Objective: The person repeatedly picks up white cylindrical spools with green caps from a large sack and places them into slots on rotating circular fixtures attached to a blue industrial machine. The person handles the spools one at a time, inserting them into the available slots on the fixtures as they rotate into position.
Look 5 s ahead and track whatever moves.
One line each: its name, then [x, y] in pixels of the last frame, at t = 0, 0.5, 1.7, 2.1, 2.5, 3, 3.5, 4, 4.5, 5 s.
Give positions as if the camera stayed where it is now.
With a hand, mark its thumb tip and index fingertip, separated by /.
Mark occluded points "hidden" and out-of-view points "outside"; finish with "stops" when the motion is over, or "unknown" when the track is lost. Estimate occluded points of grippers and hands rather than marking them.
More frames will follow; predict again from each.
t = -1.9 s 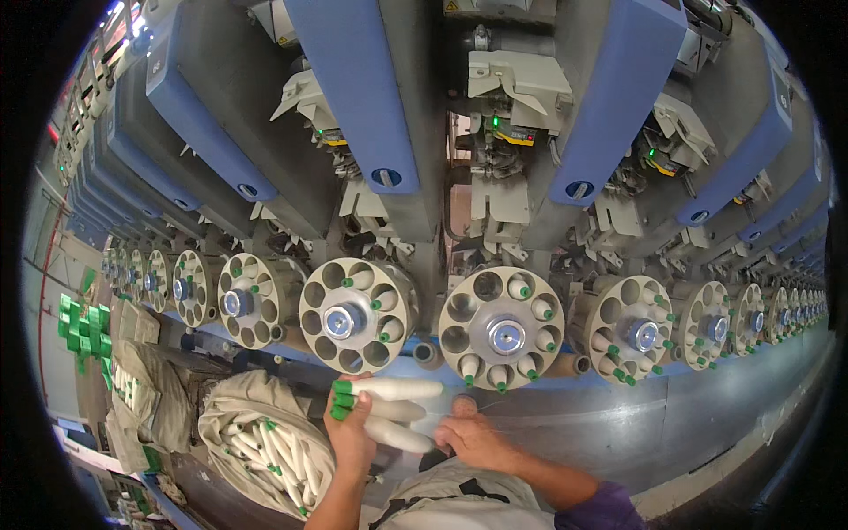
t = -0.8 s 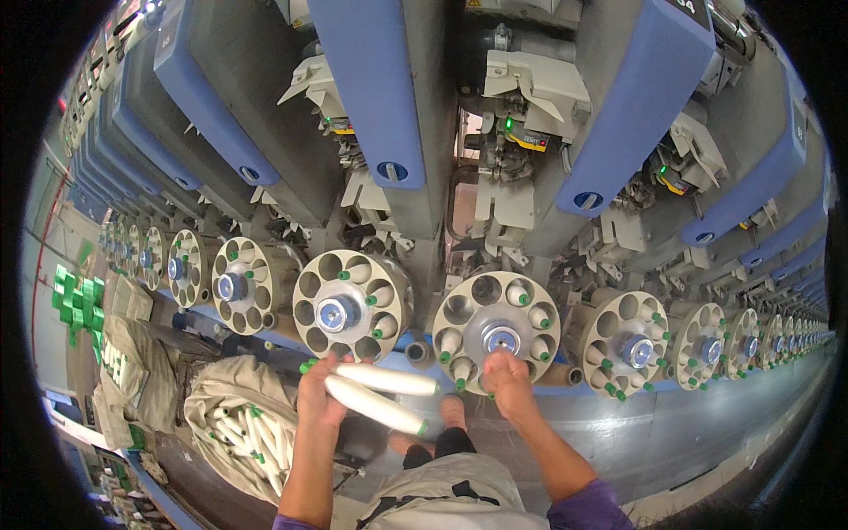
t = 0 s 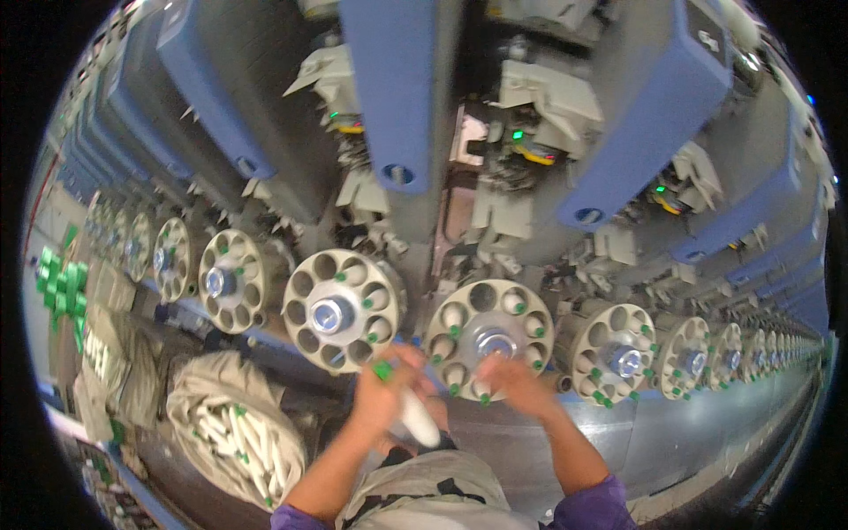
white spool with green cap: [409, 408] [270, 404] [281, 393] [272, 384] [248, 407] [289, 409] [328, 371] [330, 366] [331, 361] [333, 356]
white spool with green cap: hidden hidden hidden hidden hidden hidden hidden hidden [288, 425] [221, 414]
white spool with green cap: hidden hidden hidden hidden hidden hidden hidden hidden [225, 473] [187, 453]
left hand: [416, 375]/[417, 361] [256, 368]/[262, 355] [237, 360]/[252, 375] [233, 348]/[249, 361] [214, 387]/[228, 389] [265, 393]/[282, 405] [338, 391]/[330, 373] [260, 452]/[257, 453] [235, 452]/[234, 450] [175, 425]/[180, 423]
right hand: [476, 375]/[477, 380] [325, 407]/[313, 389] [520, 348]/[516, 333] [379, 368]/[372, 353] [339, 405]/[341, 412] [320, 299]/[328, 264] [270, 328]/[276, 311] [267, 435]/[273, 423] [258, 426]/[261, 412] [189, 406]/[196, 394]

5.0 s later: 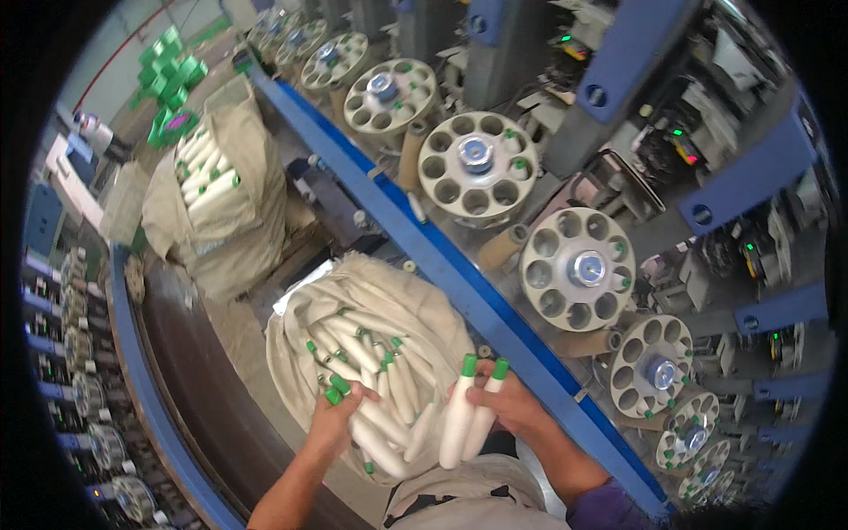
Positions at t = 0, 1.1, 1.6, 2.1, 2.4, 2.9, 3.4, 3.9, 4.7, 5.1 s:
white spool with green cap: [458, 412] [600, 411] [618, 416] [657, 409] stops
white spool with green cap: [484, 411] [569, 430] [596, 420] [601, 380] [631, 382] [635, 383] stops
white spool with green cap: [374, 413] [549, 427] [587, 421] [580, 391] [602, 384] [604, 373] [638, 356] stops
white spool with green cap: [370, 439] [572, 456] [613, 443] [603, 416] [625, 410] [635, 404] [635, 382] [586, 370] [621, 376] [619, 429]
left hand: [364, 389]/[368, 385] [596, 423]/[595, 398] [632, 412]/[634, 392] [619, 361]/[613, 345] [632, 374]/[629, 358] [643, 359]/[636, 356] [644, 337]/[640, 326] [592, 311]/[582, 300] [632, 361]/[624, 354] [611, 451]/[608, 437]
right hand: [459, 395]/[452, 369] [637, 427]/[628, 434] [704, 392]/[700, 394] [653, 405]/[642, 411] [703, 382]/[695, 388] [652, 382]/[649, 381] [710, 362]/[707, 367] [655, 399]/[649, 403] [672, 377]/[678, 371] [645, 420]/[649, 402]

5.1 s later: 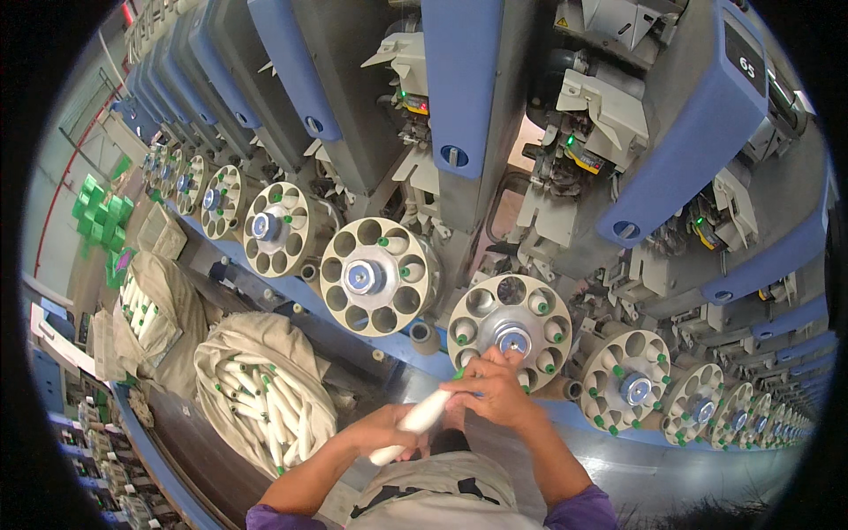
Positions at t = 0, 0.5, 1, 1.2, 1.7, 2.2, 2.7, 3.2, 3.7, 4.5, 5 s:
white spool with green cap: [417, 420] [398, 425] [479, 321] hidden hidden hidden hidden hidden hidden hidden hidden
white spool with green cap: hidden hidden hidden hidden hidden hidden [302, 426] [286, 407] [345, 347] [338, 356] [320, 376]
white spool with green cap: hidden hidden hidden hidden hidden hidden hidden [266, 407] [275, 395] [310, 392] [309, 400]
white spool with green cap: hidden hidden hidden hidden hidden [274, 388] [234, 436] [233, 413] [256, 392] [292, 395] [287, 395]
white spool with green cap: hidden hidden hidden hidden hidden [251, 402] [219, 441] [219, 425] [242, 410] [269, 408] [276, 410]
left hand: [419, 443]/[431, 427] [395, 445]/[390, 427] [488, 332]/[486, 304] [416, 374]/[412, 353] [292, 472]/[298, 467] [255, 380]/[258, 388] [218, 426]/[227, 417] [211, 398]/[223, 388] [230, 375]/[247, 361] [268, 374]/[286, 360] [281, 387]/[291, 375]
right hand: [449, 406]/[445, 385] [517, 343]/[523, 331] [522, 342]/[525, 329] [440, 355]/[448, 350] [288, 397]/[292, 385] [289, 383]/[295, 380] [286, 407]/[288, 398] [236, 387]/[244, 382] [361, 343]/[321, 386] [361, 375]/[369, 364] [453, 342]/[445, 355]

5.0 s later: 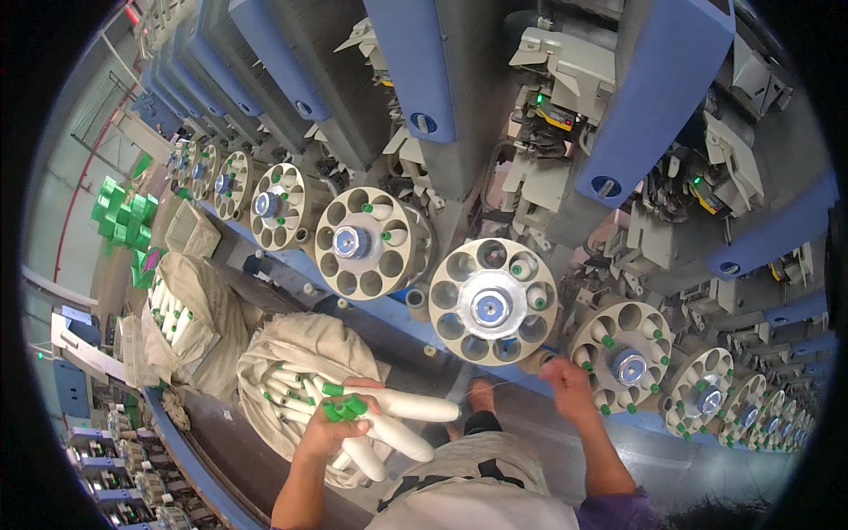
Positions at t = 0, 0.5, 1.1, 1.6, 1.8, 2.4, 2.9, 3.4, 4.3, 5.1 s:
white spool with green cap: [401, 403] [473, 367] [504, 350] [504, 350] [504, 350] [504, 350] [504, 350] [504, 350] [504, 350] hidden
white spool with green cap: [392, 432] [474, 388] [404, 383] [461, 349] [464, 349] [471, 348] stops
white spool with green cap: [367, 429] [381, 417] [396, 404] [441, 376] [413, 360] [448, 327] stops
white spool with green cap: [360, 450] [373, 437] [387, 423] [443, 394] [416, 384] [378, 392] [386, 397] [419, 405] [412, 414] [528, 357]
left hand: [366, 427]/[373, 409] [475, 399]/[475, 381] [366, 364]/[368, 353] [430, 366]/[422, 347] [401, 359]/[391, 347] [337, 350]/[344, 341] [329, 382]/[343, 377] [366, 381]/[381, 392] [409, 381]/[416, 379] [534, 369]/[536, 339]
right hand: [546, 360]/[536, 372] [522, 386]/[523, 387] [464, 411]/[466, 410] [523, 302]/[511, 319] [488, 314]/[482, 338] [424, 413]/[424, 401] [434, 394]/[438, 408] [481, 310]/[490, 301] [420, 404]/[426, 399] [515, 279]/[524, 272]

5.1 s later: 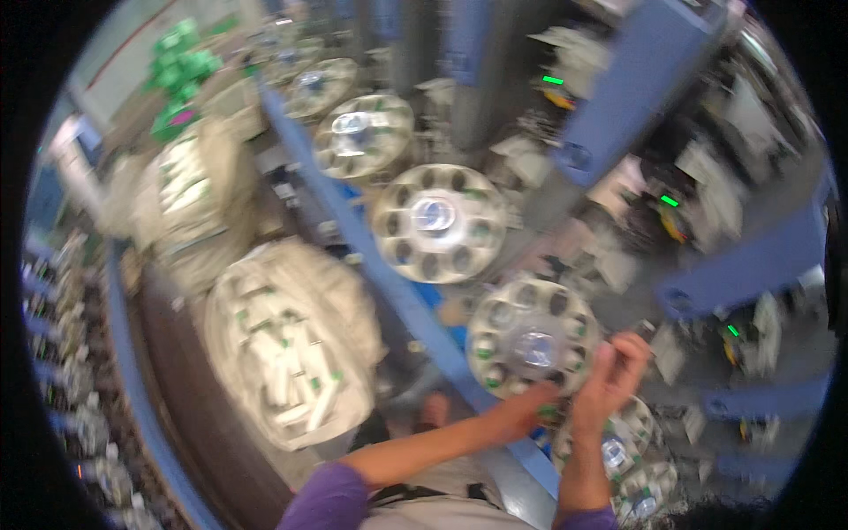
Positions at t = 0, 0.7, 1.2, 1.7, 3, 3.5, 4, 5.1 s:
white spool with green cap: hidden hidden hidden hidden [295, 296] [282, 334] [302, 302] [323, 293]
white spool with green cap: hidden hidden hidden hidden [298, 316] [300, 325] [304, 341] [341, 341]
white spool with green cap: hidden hidden hidden hidden hidden hidden [265, 334] [314, 333]
white spool with green cap: hidden hidden hidden hidden hidden hidden [233, 344] [294, 348]
large open beige sack of spools: [294, 343] [294, 343] [281, 340] [260, 330] [255, 277] stops
left hand: [547, 421]/[563, 396] [291, 373]/[278, 361] [248, 370]/[243, 352] [211, 339]/[204, 328] [238, 342]/[242, 332] [241, 317]/[257, 315] [244, 297]/[267, 289] [307, 317]/[314, 306]
right hand: [601, 345]/[611, 342] [335, 385]/[353, 371] [288, 293]/[288, 284] [270, 272]/[271, 263] [267, 279]/[275, 279] [255, 298]/[261, 278] [334, 317]/[328, 334] [348, 303]/[357, 284]

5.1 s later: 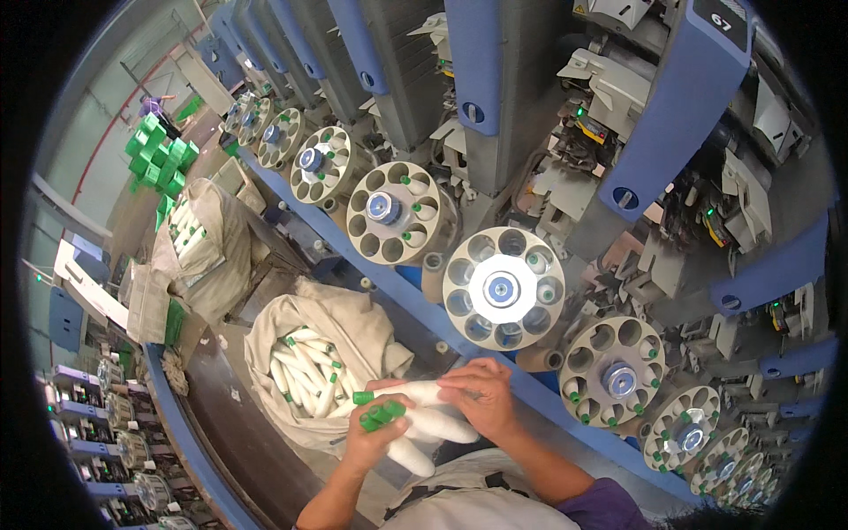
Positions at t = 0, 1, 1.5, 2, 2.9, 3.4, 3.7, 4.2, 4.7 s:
white spool with green cap: [409, 394] [506, 335] [506, 335] [506, 335] [506, 335] [506, 335] [506, 335] hidden hidden
white spool with green cap: [433, 423] [443, 374] [465, 332] [477, 327] [477, 327] [477, 327] [477, 327] hidden hidden
white spool with green cap: [412, 429] [430, 388] [440, 356] [381, 383] [410, 299] [457, 301] [457, 301] [457, 301] hidden
white spool with green cap: [401, 450] [423, 411] [445, 376] [367, 409] [393, 317] [383, 309] [368, 302] [525, 298] hidden
left hand: [405, 422]/[405, 407] [402, 366]/[406, 351] [421, 345]/[414, 336] [337, 362]/[338, 343] [389, 281]/[392, 280] [376, 259]/[386, 255] [344, 247]/[354, 246] [532, 298]/[541, 274] [489, 275]/[493, 269]
right hand: [438, 397]/[439, 378] [552, 320]/[547, 330] [522, 314]/[508, 321] [573, 281]/[571, 299] [446, 298]/[436, 308] [410, 316]/[412, 311] [435, 329]/[429, 335] [560, 290]/[547, 301] [538, 275]/[545, 270]

